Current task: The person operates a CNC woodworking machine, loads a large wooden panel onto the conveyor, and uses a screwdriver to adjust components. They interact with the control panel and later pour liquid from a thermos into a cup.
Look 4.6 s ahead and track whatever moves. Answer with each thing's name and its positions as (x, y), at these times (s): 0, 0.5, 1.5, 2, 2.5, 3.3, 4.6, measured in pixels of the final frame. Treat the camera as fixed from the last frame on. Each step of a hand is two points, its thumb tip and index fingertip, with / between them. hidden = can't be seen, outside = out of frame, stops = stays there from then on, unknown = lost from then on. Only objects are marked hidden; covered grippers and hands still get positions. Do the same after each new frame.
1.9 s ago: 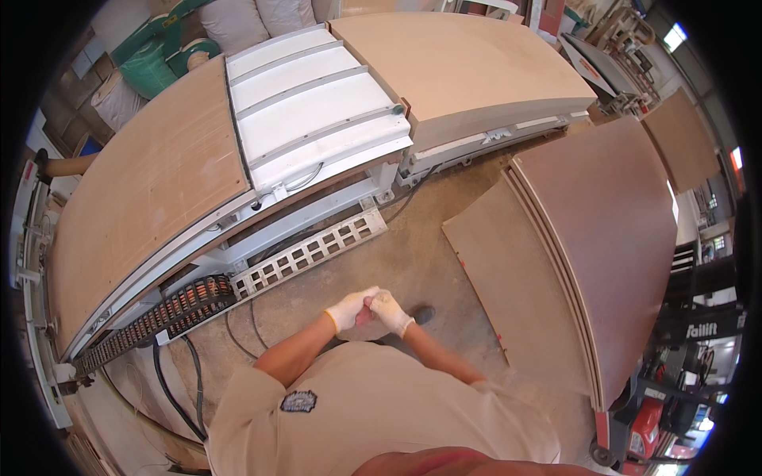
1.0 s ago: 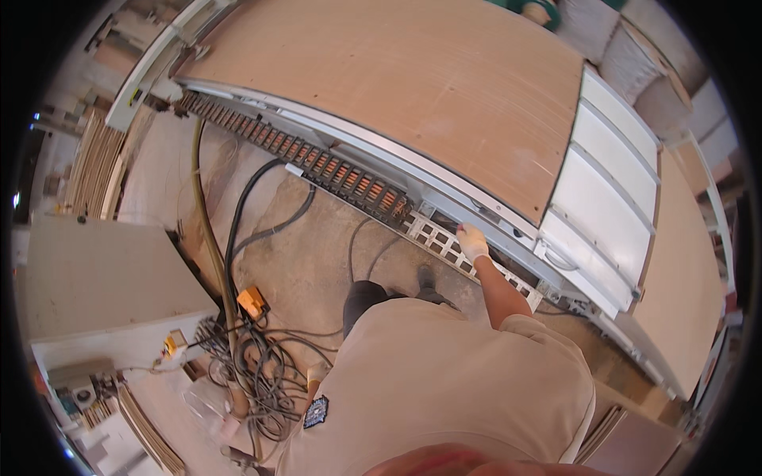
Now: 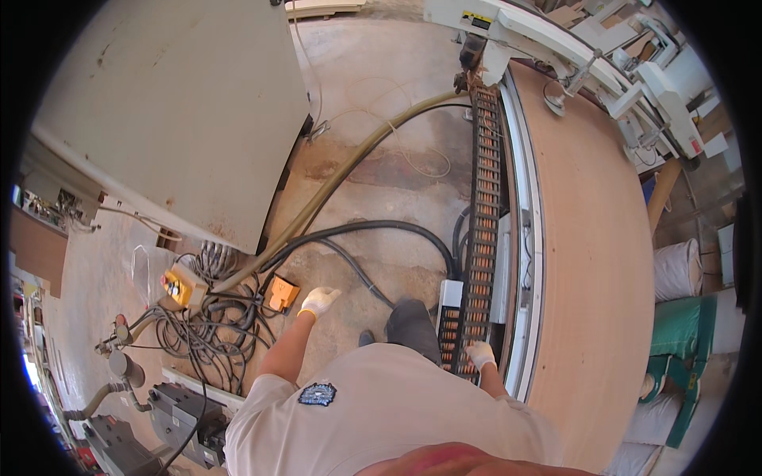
left hand: (337, 293)/(331, 294) (302, 249)/(302, 252) (293, 2)/(295, 7) (291, 9)/(291, 11) (300, 10)/(295, 17) (293, 2)/(300, 3) (290, 1)/(297, 2)
right hand: (468, 348)/(467, 352) (464, 176)/(463, 178) (411, 72)/(411, 75) outside (232, 10)/(225, 13) (238, 16)/(232, 16) (234, 16)/(229, 17)

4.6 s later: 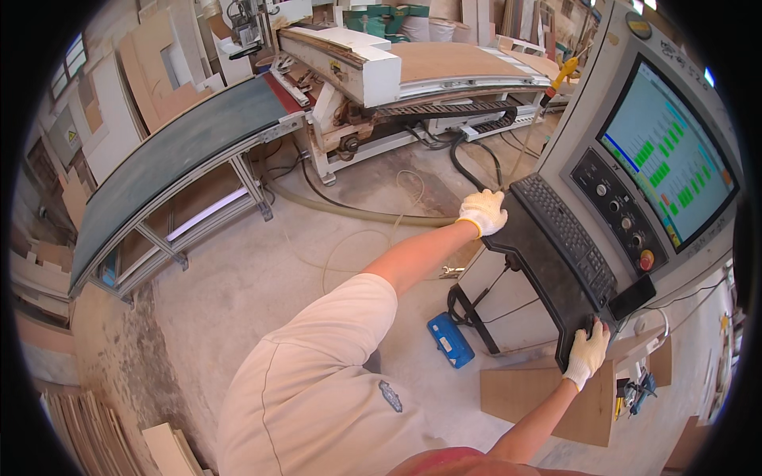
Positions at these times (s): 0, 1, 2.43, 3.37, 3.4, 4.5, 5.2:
left hand: (504, 211)/(495, 200) (504, 212)/(496, 200) (500, 210)/(492, 195) (498, 209)/(492, 194) (498, 209)/(492, 194) (501, 214)/(500, 198) (497, 226)/(499, 212)
right hand: (584, 332)/(596, 319) (585, 334)/(600, 317) (576, 335)/(588, 322) (577, 333)/(594, 320) (577, 333)/(594, 320) (583, 338)/(612, 336) (574, 347)/(590, 333)

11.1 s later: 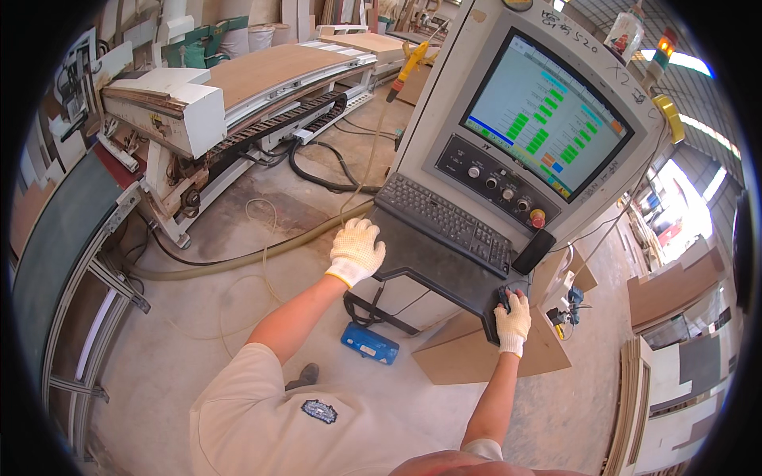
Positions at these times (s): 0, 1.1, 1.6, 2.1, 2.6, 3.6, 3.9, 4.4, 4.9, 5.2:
yellow air blow gun with hose: (413, 61) (413, 61) (413, 61) (413, 61) (413, 61) (413, 61) (404, 60) (394, 247) outside outside
left hand: (380, 244)/(374, 234) (377, 245)/(371, 234) (376, 243)/(371, 233) (373, 244)/(370, 232) (373, 245)/(369, 232) (380, 120)/(365, 99) (400, 92)/(397, 95) (325, 127)/(325, 129) (346, 467)/(345, 456) outside
right hand: (500, 307)/(509, 293) (496, 309)/(504, 294) (496, 310)/(503, 294) (496, 309)/(505, 294) (496, 310)/(505, 294) (517, 366)/(511, 369) outside (390, 472)/(383, 474) outside outside

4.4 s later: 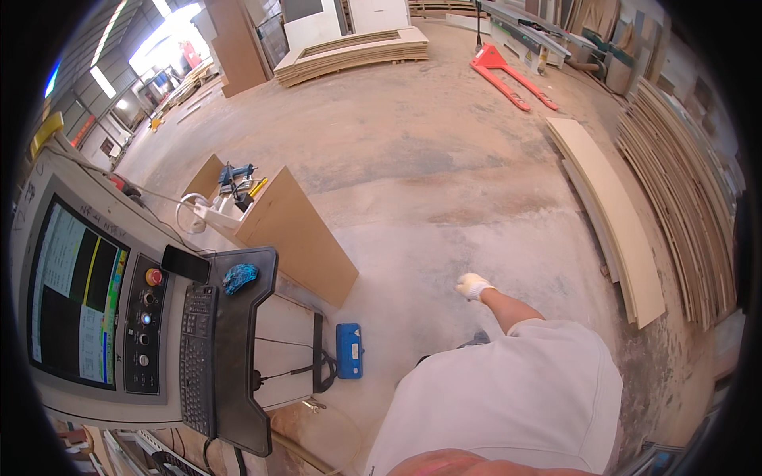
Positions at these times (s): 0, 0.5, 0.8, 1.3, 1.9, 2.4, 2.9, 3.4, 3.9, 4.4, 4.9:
yellow air blow gun with hose: (239, 433) (493, 316) (561, 269) (591, 215) (607, 187) (608, 166) (610, 144) (613, 147) (624, 154) (628, 158) (646, 231)
left hand: outside (465, 339)/(455, 344) (525, 300)/(508, 303) (567, 250)/(554, 251) (589, 213)/(581, 211) (597, 180)/(588, 181) (606, 154)/(602, 157) (564, 117)/(565, 123) (595, 118)/(591, 123) (611, 173)/(602, 174) (620, 257)/(610, 257)
right hand: (454, 287)/(460, 290) (485, 252)/(484, 254) (581, 264)/(578, 265) (607, 253)/(600, 255) (602, 292)/(601, 295) (608, 232)/(604, 235) (595, 168)/(596, 161) (595, 171)/(592, 172) (603, 168)/(601, 167) (608, 185)/(605, 180) (636, 264)/(631, 266)

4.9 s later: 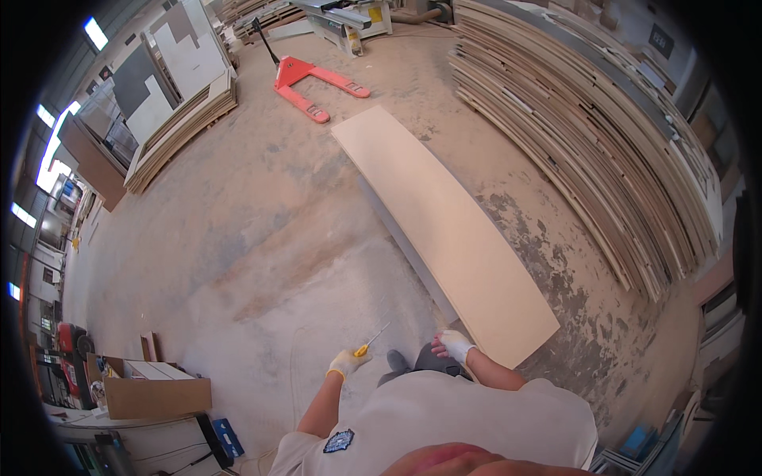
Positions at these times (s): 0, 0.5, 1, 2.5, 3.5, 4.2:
yellow air blow gun with hose: (361, 351) (510, 378) (544, 357) (540, 343) (422, 381) (372, 344)
left hand: (371, 358)/(362, 353) (511, 388)/(498, 384) (542, 367)/(531, 358) (535, 357)/(527, 351) (423, 395)/(413, 392) (375, 353)/(370, 349)
right hand: (435, 335)/(431, 336) (544, 351)/(537, 354) (585, 375)/(579, 375) (595, 379)/(590, 379) (513, 350)/(512, 352) (459, 286)/(456, 292)

